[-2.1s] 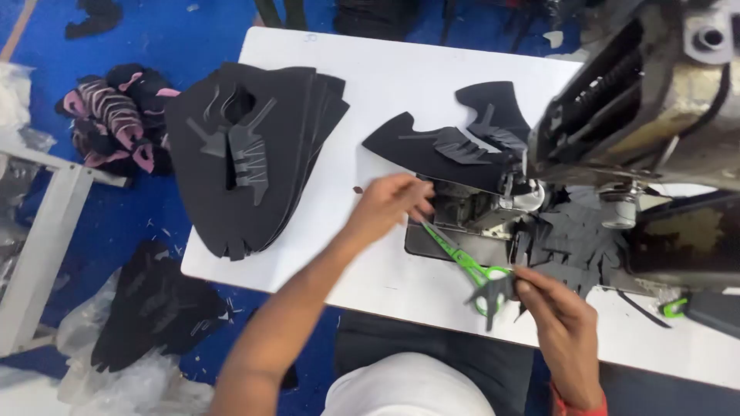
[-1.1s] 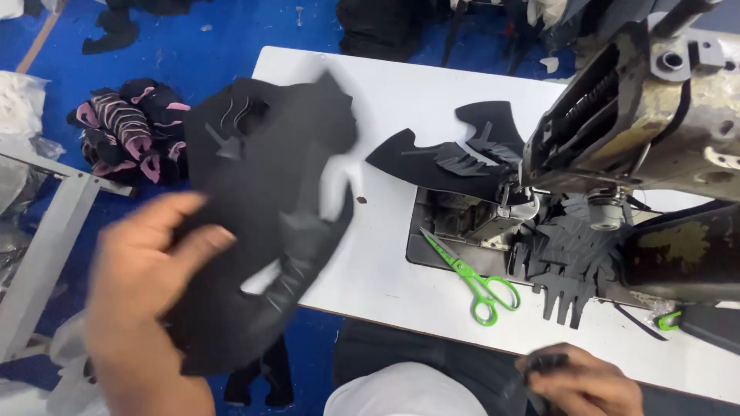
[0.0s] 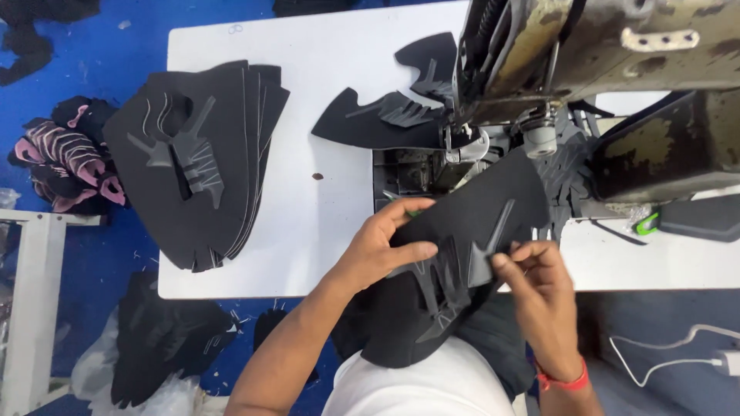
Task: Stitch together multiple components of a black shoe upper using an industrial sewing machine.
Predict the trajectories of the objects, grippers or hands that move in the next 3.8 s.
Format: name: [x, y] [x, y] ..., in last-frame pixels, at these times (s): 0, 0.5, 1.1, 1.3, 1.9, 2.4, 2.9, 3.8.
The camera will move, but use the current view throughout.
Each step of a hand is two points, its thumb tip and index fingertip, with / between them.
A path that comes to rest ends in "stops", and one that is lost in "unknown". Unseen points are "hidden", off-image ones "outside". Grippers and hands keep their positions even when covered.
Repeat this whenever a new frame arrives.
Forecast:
left hand: [434, 252]/[435, 206] [437, 249]/[433, 200] [453, 247]/[429, 218] [453, 248]/[427, 214] stops
right hand: [501, 261]/[515, 257] [471, 268]/[484, 260] [475, 259]/[475, 248] [462, 270]/[472, 250] [476, 267]/[471, 244] [484, 260]/[471, 242] [489, 256]/[490, 216] [467, 268]/[473, 265]

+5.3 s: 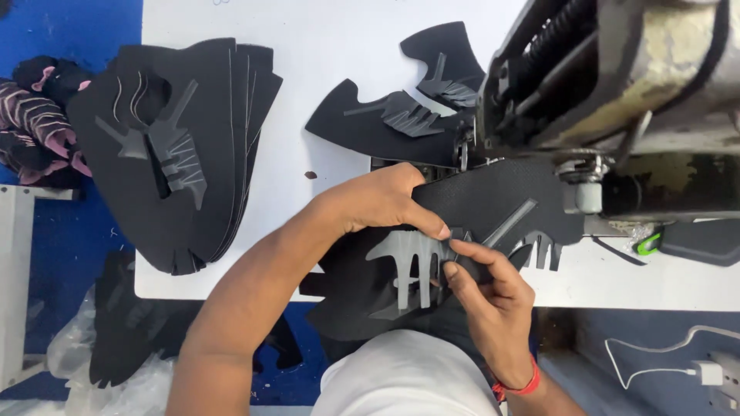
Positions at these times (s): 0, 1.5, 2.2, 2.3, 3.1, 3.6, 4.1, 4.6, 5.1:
black shoe upper: [437, 248] [411, 206] [412, 203] [414, 204] [434, 212] [418, 225] [408, 222] stops
grey pronged overlay piece: [414, 257] [420, 184] [421, 180] [422, 181] [445, 189] [444, 186] [431, 177] [433, 174] [427, 176]
left hand: [442, 233]/[430, 229] [441, 154]/[443, 148] [441, 146]/[442, 143] [431, 115]/[430, 128] [438, 189]/[430, 146] [444, 204]/[429, 151] [438, 192]/[428, 145] [445, 194]/[431, 142] [431, 194]/[433, 140]
right hand: [452, 271]/[455, 246] [465, 181]/[482, 159] [469, 177]/[479, 162] [499, 188]/[506, 169] [512, 236]/[514, 223] [466, 204]/[472, 174] [468, 208]/[461, 181] [474, 210]/[466, 180] [467, 198]/[463, 172]

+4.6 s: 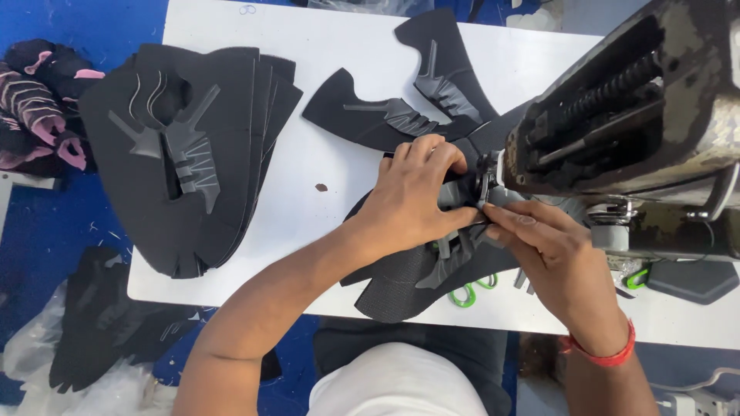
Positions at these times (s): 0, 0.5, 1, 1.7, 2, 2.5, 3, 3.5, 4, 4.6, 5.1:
black shoe upper: [430, 245] [428, 244] [430, 243] [428, 240] [427, 241] [427, 241] [428, 241] [429, 239] [430, 238] [433, 236] [441, 220]
grey pronged overlay piece: [458, 199] [450, 201] [451, 199] [454, 194] [450, 195] [451, 194] [453, 193] [456, 193] [458, 198] [462, 197] [474, 185]
left hand: [466, 219]/[458, 168] [453, 217]/[459, 167] [452, 214]/[462, 167] [461, 214]/[459, 170] [460, 213]/[458, 169] [461, 212]/[461, 167] [460, 211]/[460, 169] [474, 211]/[461, 150] [473, 219]/[457, 141] [474, 219]/[460, 142] [475, 204]/[462, 123]
right hand: [496, 237]/[490, 208] [490, 225]/[491, 201] [488, 221]/[492, 210] [482, 234]/[481, 210] [486, 241]/[480, 211] [490, 231]/[486, 213] [481, 223]/[482, 214] [494, 235]/[478, 217] [493, 229]/[498, 208] [495, 229]/[501, 205] [504, 203]/[511, 184]

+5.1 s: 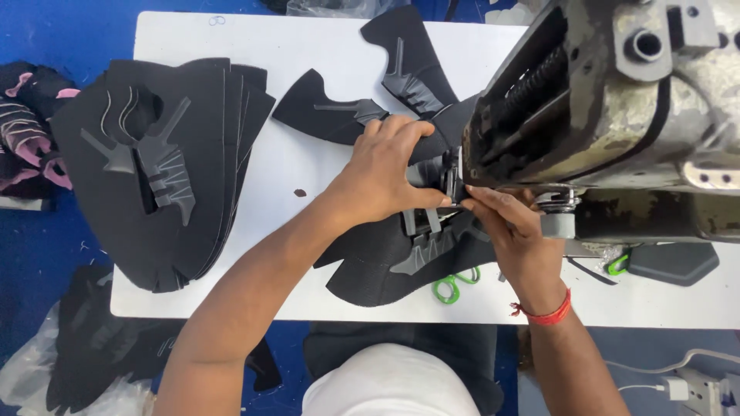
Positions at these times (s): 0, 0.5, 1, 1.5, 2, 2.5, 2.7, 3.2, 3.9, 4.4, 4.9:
black shoe upper: [410, 225] [409, 221] [415, 224] [421, 229] [457, 216] [454, 201] [448, 205] [440, 201] [440, 201] [440, 201] [445, 198]
grey pronged overlay piece: [430, 191] [431, 186] [431, 185] [409, 196] [441, 227] [451, 215] [448, 218] [445, 215] [445, 215] [445, 215] [454, 207]
black shoe upper with grey overlays: [384, 106] [384, 106] [384, 106] [384, 106] [384, 106] [384, 106] [384, 106] [307, 160] [329, 195] [315, 14] hidden
green-handled scissors: [449, 283] [449, 283] [449, 283] hidden hidden hidden hidden [432, 316] [394, 242] [391, 230] [462, 271]
left hand: [443, 208]/[426, 129] [444, 204]/[433, 122] [441, 210]/[439, 122] [427, 178]/[418, 135] [425, 210]/[424, 191] [428, 208]/[419, 192] [426, 207]/[422, 196] [369, 192]/[335, 162] [367, 211]/[366, 155] [315, 87]/[279, 49] [380, 137]/[372, 103]
right hand: [469, 205]/[473, 186] [470, 203]/[477, 186] [393, 312]/[386, 306] [435, 290]/[423, 289] [539, 262]/[540, 244] [504, 264]/[506, 238] [467, 294]/[467, 270] [439, 314]/[447, 286] [380, 288]/[415, 267] [465, 300]/[466, 286] [582, 277]/[547, 263]

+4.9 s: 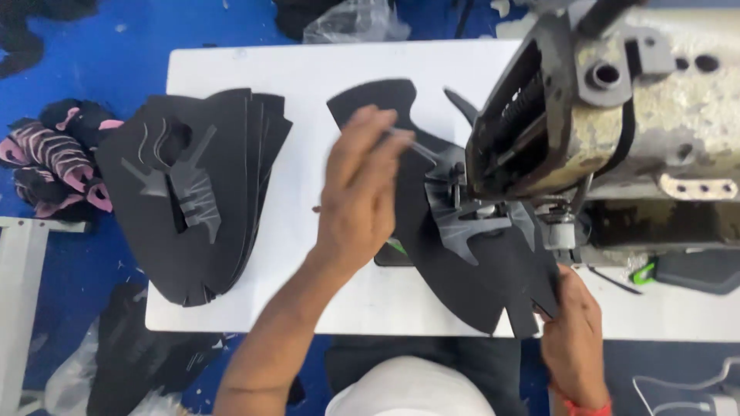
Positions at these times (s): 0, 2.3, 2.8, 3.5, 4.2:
black shoe upper: [451, 214] [465, 228] [465, 233] [463, 238] [433, 234]
grey pronged overlay piece: [456, 222] hidden hidden hidden [440, 212]
left hand: [382, 158]/[373, 128] [451, 212]/[453, 180] [453, 211]/[453, 180] [457, 214]/[452, 182] [436, 210]/[420, 178]

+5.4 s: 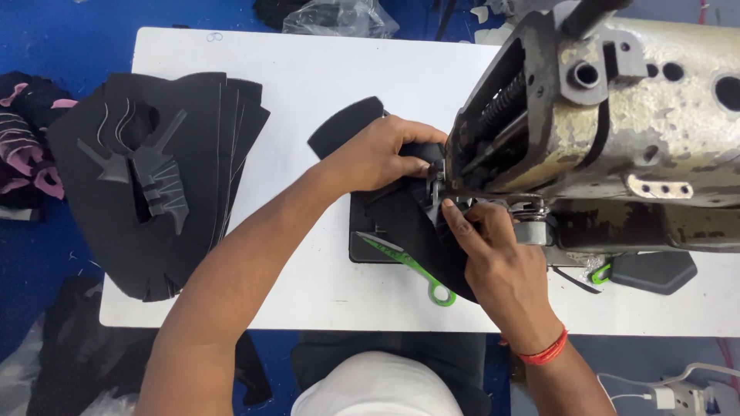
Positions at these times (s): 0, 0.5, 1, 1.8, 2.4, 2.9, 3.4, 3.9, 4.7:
black shoe upper: [416, 202] [414, 203] [418, 207] [415, 196] [406, 207] stops
grey pronged overlay piece: [430, 203] [429, 202] [428, 207] [416, 205] [415, 200] [410, 199] stops
left hand: [427, 169]/[450, 145] [435, 167]/[465, 144] [416, 171]/[375, 114] [424, 213]/[412, 150] [418, 214]/[422, 167] [416, 218]/[425, 166] [416, 217]/[424, 166] [418, 214]/[424, 168] [422, 215]/[424, 171]
right hand: [479, 238]/[445, 201] [466, 241]/[440, 205] [463, 241]/[441, 206] [461, 230]/[456, 220] [432, 232]/[436, 209] [438, 218]/[439, 208] [445, 238]/[434, 213] [444, 223]/[439, 213] [446, 234]/[431, 219]

